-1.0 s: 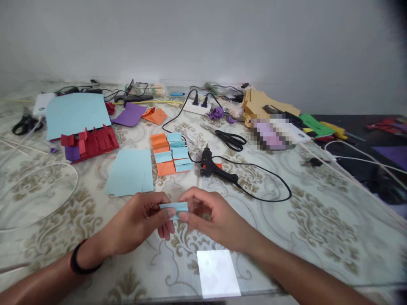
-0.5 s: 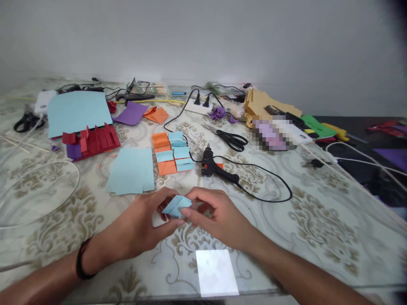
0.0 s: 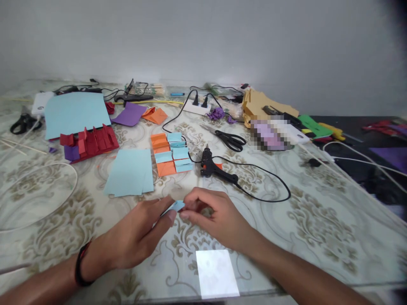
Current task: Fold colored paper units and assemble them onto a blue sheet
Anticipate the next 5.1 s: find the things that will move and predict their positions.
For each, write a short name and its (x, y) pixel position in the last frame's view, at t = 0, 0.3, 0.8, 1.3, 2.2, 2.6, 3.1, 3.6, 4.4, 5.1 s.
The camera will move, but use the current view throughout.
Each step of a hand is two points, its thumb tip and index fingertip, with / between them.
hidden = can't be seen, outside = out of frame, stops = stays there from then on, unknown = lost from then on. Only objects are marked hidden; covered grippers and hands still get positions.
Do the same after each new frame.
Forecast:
small folded light blue paper unit: (176, 207) (177, 212) (178, 210) (182, 225) (181, 211) (182, 214) (181, 213) (180, 211) (177, 211) (179, 218)
left hand: (174, 213)/(175, 224) (179, 216)/(176, 234) (185, 216)/(170, 221) (189, 231)/(182, 237) (180, 210)/(172, 229) (182, 215)/(178, 236) (175, 210)/(162, 225) (178, 210)/(170, 223) (177, 209)/(170, 227) (176, 223)/(171, 228)
right hand: (179, 213)/(184, 213) (177, 223)/(179, 214) (180, 219)/(176, 208) (181, 243)/(170, 220) (179, 214)/(197, 223) (179, 218)/(193, 224) (176, 227)/(194, 226) (177, 218)/(191, 222) (179, 218)/(196, 226) (181, 228)/(187, 229)

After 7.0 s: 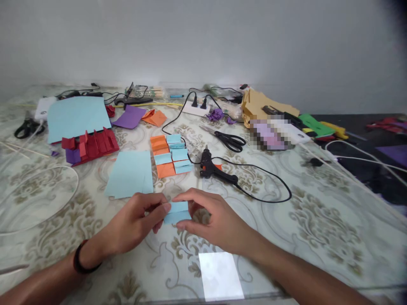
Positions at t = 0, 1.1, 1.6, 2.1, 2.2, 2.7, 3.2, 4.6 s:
left hand: (172, 203)/(165, 222) (165, 205)/(167, 209) (160, 204)/(164, 208) (160, 206)/(165, 211) (160, 206)/(165, 210) (160, 206)/(165, 212) (160, 206)/(165, 212) (151, 118)/(151, 119)
right hand: (177, 225)/(172, 205) (211, 174)/(202, 176) (256, 119)/(259, 114) (253, 127)/(258, 120) (257, 126)/(262, 119) (263, 126)/(267, 120) (261, 126)/(265, 120) (219, 176)/(210, 165)

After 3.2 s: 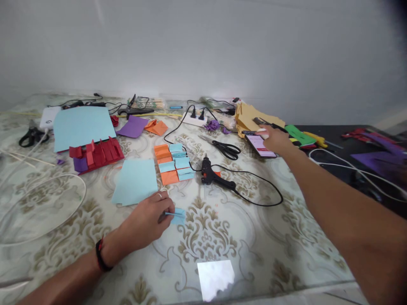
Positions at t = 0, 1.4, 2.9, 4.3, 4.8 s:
black hot glue gun: (213, 176) (213, 174) (210, 168) (190, 186) (191, 187)
left hand: (167, 212)/(172, 218) (160, 131)/(160, 132) (161, 191)/(168, 188) (162, 189)/(170, 192) (162, 189)/(170, 192)
right hand: (254, 137)/(257, 131) (220, 183)/(211, 172) (206, 176)/(209, 185) (190, 194)/(192, 197) (191, 194)/(195, 197)

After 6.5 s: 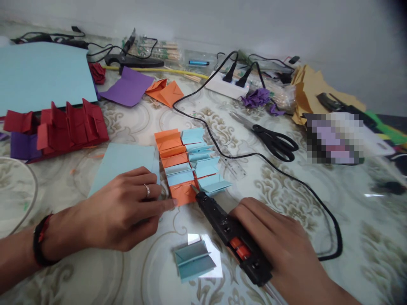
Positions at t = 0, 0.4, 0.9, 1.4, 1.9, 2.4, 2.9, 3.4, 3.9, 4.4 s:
black hot glue gun: (231, 236) (234, 241) (238, 254) (243, 255) (245, 260) (237, 267) (224, 260) (218, 257) (226, 269) (237, 272)
left hand: (159, 208)/(179, 212) (159, 208)/(183, 208) (159, 208)/(185, 209) (158, 209)/(185, 211) (159, 211)/(180, 210) (155, 195)/(177, 184) (158, 202)/(185, 190) (157, 201)/(182, 190) (157, 202)/(186, 189) (157, 202)/(187, 188)
right hand: (238, 223)/(236, 236) (241, 230)/(241, 244) (254, 240)/(246, 254) (244, 236)/(242, 247) (245, 238)/(243, 251) (240, 242)/(234, 251) (218, 237)/(218, 248) (215, 236)/(222, 250) (229, 245)/(229, 257) (238, 246)/(235, 256)

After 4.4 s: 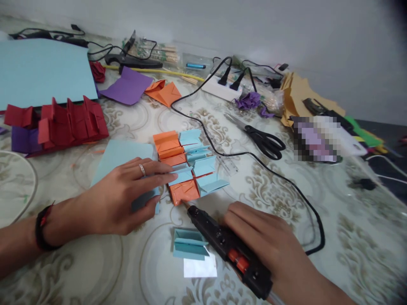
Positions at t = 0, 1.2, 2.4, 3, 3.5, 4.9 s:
small folded light blue paper unit: (190, 244) (190, 244) (190, 244) (186, 226) (177, 207) (177, 205)
black hot glue gun: (227, 248) (239, 242) hidden (269, 187) stops
left hand: (155, 194)/(184, 181) (155, 194)/(177, 182) (155, 192)/(174, 186) (155, 201)/(169, 201) (157, 198)/(168, 202) (174, 216)/(172, 196)
right hand: (230, 234)/(227, 242) (246, 231)/(244, 242) unknown

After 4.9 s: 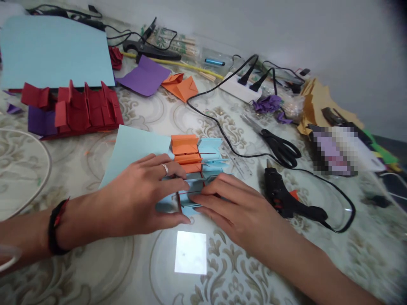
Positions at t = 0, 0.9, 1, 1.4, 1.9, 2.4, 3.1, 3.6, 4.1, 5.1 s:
small folded light blue paper unit: (191, 202) (196, 204) (195, 204) (194, 204) (192, 199) (195, 214) (193, 215) (191, 202) (189, 200) outside
assembly of orange and blue folded paper units: (200, 168) (200, 168) (200, 168) (200, 168) (200, 168) (200, 168) (200, 168) (200, 168) (199, 172) outside
left hand: (189, 214)/(187, 193) (185, 211)/(187, 200) (185, 209)/(187, 200) (185, 210)/(187, 201) (188, 210)/(192, 197) (180, 189)/(196, 182) (178, 188)/(195, 185) (183, 197)/(188, 193) (189, 213)/(186, 191) outside
right hand: (201, 201)/(192, 206) (209, 199)/(206, 198) (208, 200)/(205, 198) (207, 201)/(205, 202) (204, 202)/(205, 206) (210, 215)/(213, 225) (208, 221)/(205, 220) (203, 204)/(200, 204) (226, 209)/(217, 187) outside

